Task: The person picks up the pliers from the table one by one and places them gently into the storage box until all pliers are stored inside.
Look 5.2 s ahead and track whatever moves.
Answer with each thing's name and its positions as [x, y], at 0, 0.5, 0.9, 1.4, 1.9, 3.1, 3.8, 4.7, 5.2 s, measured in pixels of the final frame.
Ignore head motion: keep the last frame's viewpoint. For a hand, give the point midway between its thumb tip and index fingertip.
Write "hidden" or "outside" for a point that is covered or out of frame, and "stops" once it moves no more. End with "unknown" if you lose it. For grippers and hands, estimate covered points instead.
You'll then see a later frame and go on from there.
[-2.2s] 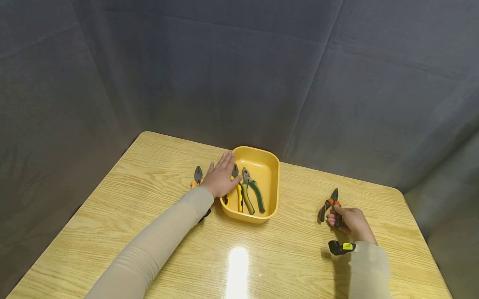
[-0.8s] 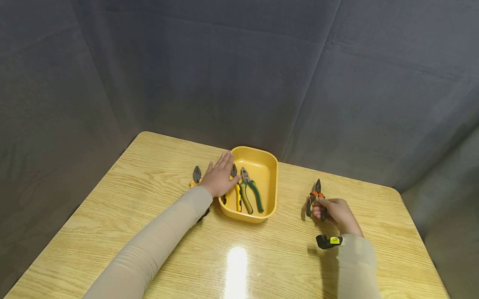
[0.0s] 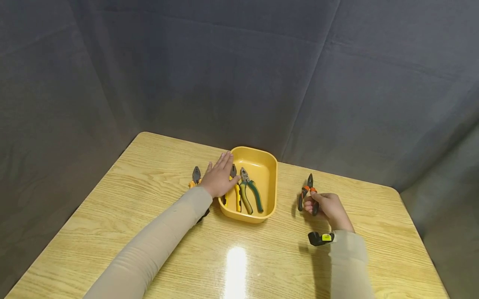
long-nose pliers with red-orange and black handles: [308, 189] [305, 186] [303, 182] [300, 181] [296, 178] [288, 173] [280, 170] [275, 168] [269, 167]
right hand: [305, 193] [302, 190] [300, 187] [297, 186] [293, 184] [286, 180] [280, 176] [275, 175] [268, 174]

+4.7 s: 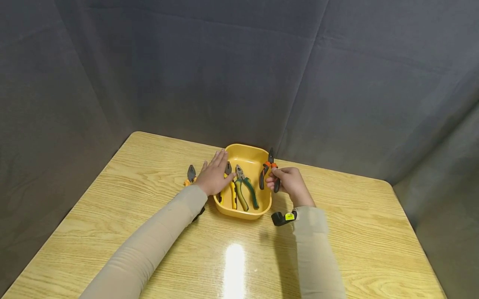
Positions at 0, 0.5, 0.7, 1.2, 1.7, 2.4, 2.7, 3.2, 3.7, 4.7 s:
long-nose pliers with red-orange and black handles: [270, 164] [264, 164] [262, 164] [258, 165] [254, 165] [252, 168] [251, 168] stops
right hand: [270, 171] [263, 171] [261, 172] [257, 172] [255, 171] [254, 175] [255, 176] [254, 177] stops

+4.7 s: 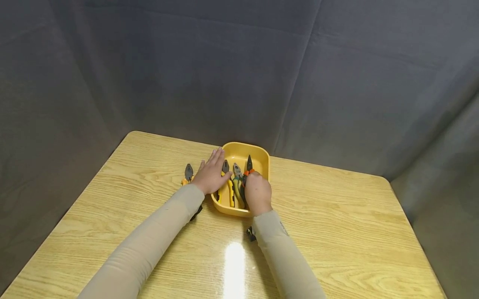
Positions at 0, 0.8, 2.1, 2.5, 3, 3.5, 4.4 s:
right hand: [253, 178] [254, 176] [250, 175] [248, 176] [248, 174] [251, 170] [257, 165]

